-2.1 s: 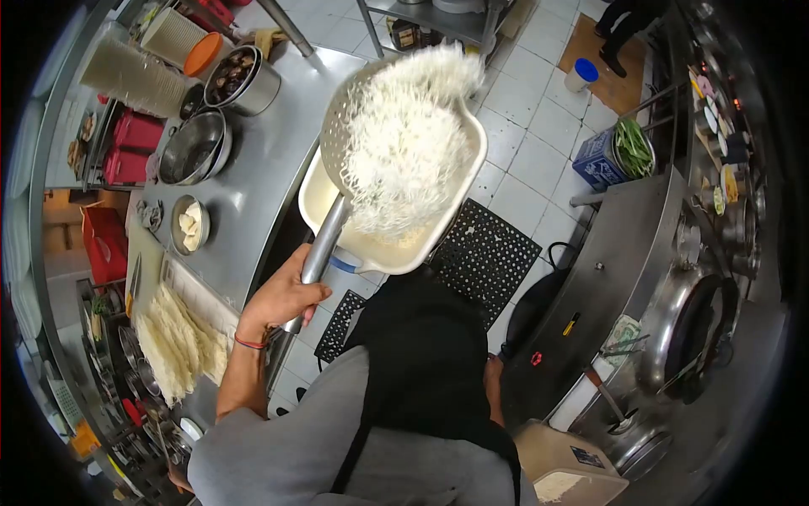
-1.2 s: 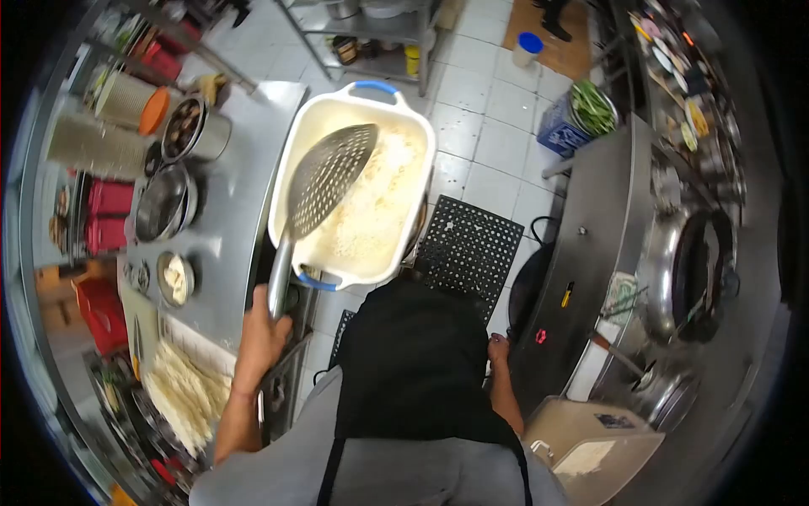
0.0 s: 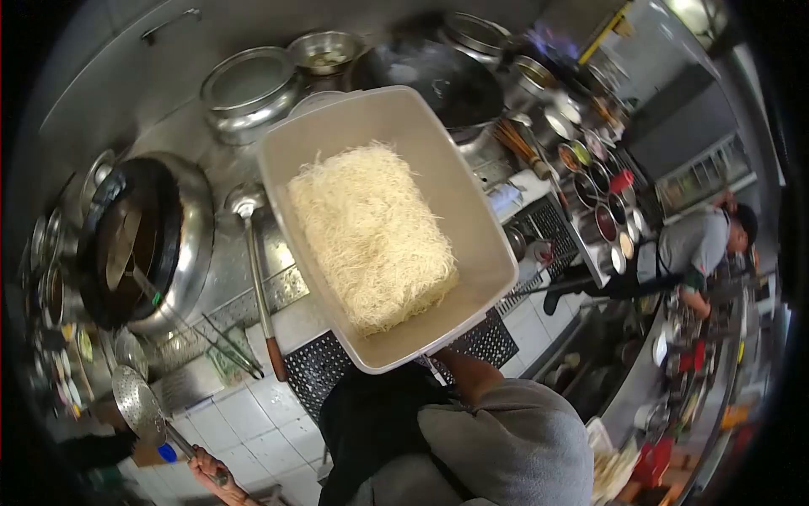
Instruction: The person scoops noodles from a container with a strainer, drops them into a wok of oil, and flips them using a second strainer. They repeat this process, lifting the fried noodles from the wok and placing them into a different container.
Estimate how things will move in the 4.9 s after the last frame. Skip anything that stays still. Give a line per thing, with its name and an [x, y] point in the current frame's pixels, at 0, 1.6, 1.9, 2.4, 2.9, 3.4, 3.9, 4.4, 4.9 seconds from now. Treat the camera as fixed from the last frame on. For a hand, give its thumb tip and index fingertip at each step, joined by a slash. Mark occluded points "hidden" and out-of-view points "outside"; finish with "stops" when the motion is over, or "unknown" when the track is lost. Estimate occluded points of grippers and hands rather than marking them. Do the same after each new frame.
perforated steel skimmer: [140, 407] [126, 361] stops
wire mesh strainer with green band: [125, 256] [125, 256] [125, 256] [125, 256] [126, 171] [247, 203] [255, 195] stops
left hand: [194, 458]/[197, 458] [255, 403]/[257, 403] [253, 438]/[249, 413] [199, 454]/[199, 434] [181, 437]/[183, 420] [201, 424]/[204, 405] [304, 391]/[300, 363] [378, 367]/[388, 341] [378, 369]/[392, 343]
right hand: [419, 351]/[420, 352] [332, 392]/[332, 383] [280, 403]/[271, 395] [174, 323]/[163, 293] [192, 306]/[185, 280] [287, 316]/[291, 296] [352, 258]/[352, 217] [376, 266]/[375, 195] [368, 268]/[372, 202]

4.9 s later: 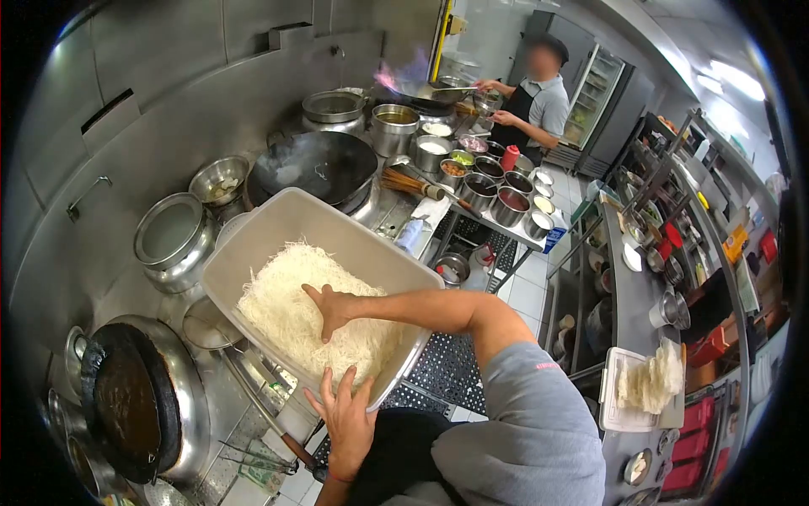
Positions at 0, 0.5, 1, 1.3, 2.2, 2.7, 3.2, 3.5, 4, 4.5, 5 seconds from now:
wire mesh strainer with green band: [212, 326] [212, 326] [212, 326] [212, 326] [212, 326] [212, 326] [214, 325] [179, 294] [200, 296] [210, 291] [108, 354]
bunch of rice noodles: hidden [325, 298] [321, 274] [318, 255] [113, 369] [128, 412] stops
left hand: [375, 410]/[371, 384] [371, 408]/[368, 381] [376, 408]/[373, 383] [375, 409]/[374, 385] outside outside unknown
right hand: [329, 341]/[306, 289] [334, 320]/[314, 285] [340, 277]/[316, 254] [346, 267]/[321, 242] [102, 376]/[92, 343] [183, 376]/[176, 363] [280, 392]/[268, 371] [269, 402]/[255, 384] [305, 416]/[286, 397] [314, 407]/[294, 393] [192, 445]/[186, 436]

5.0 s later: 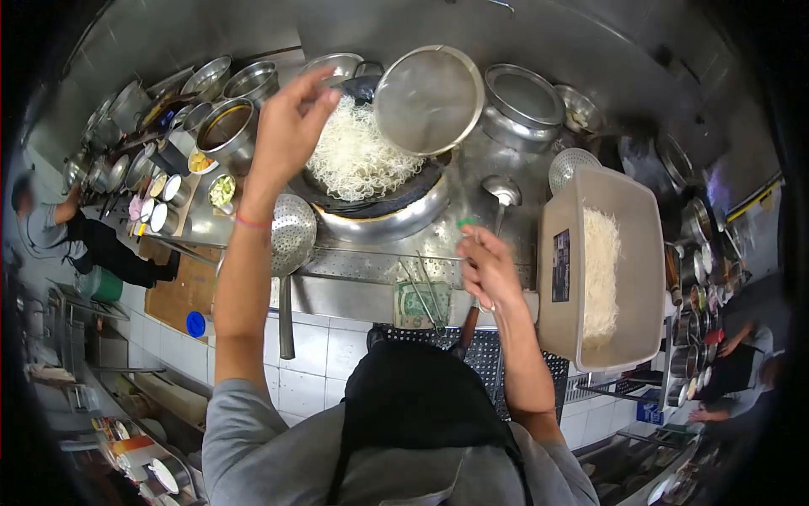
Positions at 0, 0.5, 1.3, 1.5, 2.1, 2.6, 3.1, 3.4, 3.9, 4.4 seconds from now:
perforated steel skimmer: [289, 240] [289, 240] [289, 240] [289, 240] [289, 240] [279, 241] [278, 242] [259, 243] [282, 141] [323, 140]
wire mesh strainer with green band: [430, 106] [400, 137] [339, 122] [338, 86] [425, 64] [432, 125] [374, 165] [377, 151] [389, 100] [403, 66]
bunch of rice noodles: [358, 152] [332, 145] [307, 150] [307, 150] [307, 150] [307, 150] [300, 150] [306, 139] [301, 95] [319, 108]
left hand: [335, 96]/[328, 74] [223, 260]/[226, 246] [215, 285]/[222, 278] [221, 284]/[226, 278] [281, 316]/[287, 319] [297, 317]/[298, 318] [288, 321]/[296, 310] [275, 337]/[278, 320] [278, 217]/[277, 220] [309, 198]/[303, 207]
right hand: [466, 247]/[463, 234] [436, 222]/[435, 209] [419, 190]/[410, 173] [419, 147]/[405, 130] [470, 178]/[465, 157] [440, 220]/[442, 211] [420, 221]/[413, 212] [427, 226]/[420, 219] [450, 185]/[443, 173] [444, 178]/[441, 170]

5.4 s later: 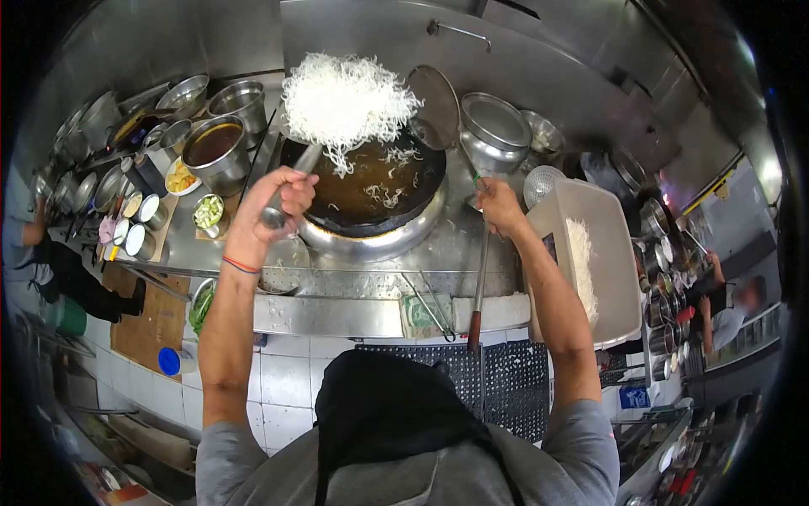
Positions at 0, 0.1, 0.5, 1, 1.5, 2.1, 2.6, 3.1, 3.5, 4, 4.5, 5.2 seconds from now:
perforated steel skimmer: [322, 129] [321, 124] [315, 117] [313, 111] [304, 116] [296, 124] [288, 150] [320, 147] [323, 142] [301, 121] [260, 188] [245, 286]
wire mesh strainer with green band: [434, 111] [423, 127] [402, 189] [380, 152] [368, 176] [371, 166] [427, 87] [353, 66] [367, 66] [447, 107] [377, 127] [314, 130]
bunch of rice noodles: [346, 101] [345, 96] [337, 88] [338, 81] [325, 88] [321, 94] [302, 124] [335, 129] [339, 121] [321, 94] [279, 155] [248, 255]
left hand: [299, 172]/[313, 177] [295, 164]/[308, 170] [289, 151]/[303, 157] [285, 147]/[302, 153] [279, 156]/[296, 161] [270, 173]/[288, 175] [285, 199]/[287, 202] [313, 190]/[319, 194] [311, 183]/[319, 187] [275, 158]/[294, 164] [223, 293]/[251, 278] [264, 368]/[270, 354]
right hand: [480, 194]/[475, 191] [479, 200]/[474, 199] [450, 227]/[447, 226] [432, 209]/[432, 214] [454, 227]/[446, 227] [455, 249]/[446, 247] [492, 200]/[485, 192] [442, 182]/[433, 164] [454, 202]/[448, 183] [469, 212]/[468, 198] [407, 213]/[403, 205] [398, 232]/[389, 223]

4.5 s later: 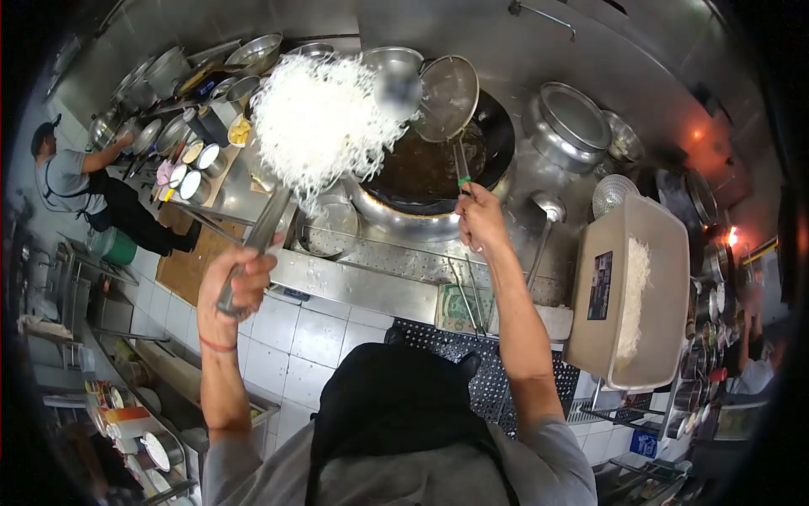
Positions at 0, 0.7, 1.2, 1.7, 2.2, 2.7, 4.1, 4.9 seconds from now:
perforated steel skimmer: [303, 152] [282, 244] [286, 249] [301, 240] [296, 240] [293, 253] outside outside
wire mesh strainer with green band: [446, 102] [376, 99] [346, 120] [440, 135] [439, 146] stops
bunch of rice noodles: [329, 120] [291, 214] [296, 220] [311, 215] [308, 210] [300, 219] outside outside
left hand: [248, 251]/[279, 240] [284, 326]/[294, 314] [293, 321]/[302, 311] [300, 320]/[309, 306] [299, 324]/[307, 309] [306, 332]/[313, 316] outside outside
right hand: [461, 198]/[458, 189] [444, 217]/[437, 206] [454, 259]/[447, 236] [490, 222]/[501, 200] [491, 275]/[490, 266] [492, 334]/[488, 325] [456, 416]/[447, 412] [465, 440]/[458, 438]

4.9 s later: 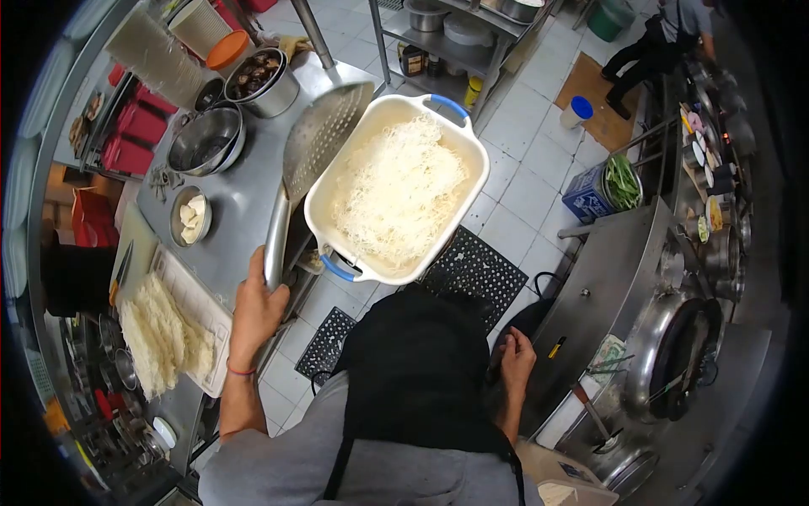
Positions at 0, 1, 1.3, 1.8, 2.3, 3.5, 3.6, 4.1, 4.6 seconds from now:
perforated steel skimmer: [321, 139] [385, 140] [400, 169] [398, 196] [424, 172] [682, 276] [684, 277] [707, 289] [710, 294]
left hand: [283, 290]/[267, 250] [318, 250]/[313, 216] [329, 260]/[322, 225] [325, 299]/[323, 265] [342, 296]/[348, 268] [653, 238]/[643, 242] [651, 238]/[639, 235] [696, 266]/[686, 265] [697, 279]/[691, 288]
right hand: [512, 337]/[512, 329] [515, 340]/[516, 331] [498, 337]/[499, 328] [498, 335]/[498, 326] [501, 332]/[501, 325] [481, 359]/[477, 360] [471, 353]/[468, 356] [386, 324]/[387, 315] unknown

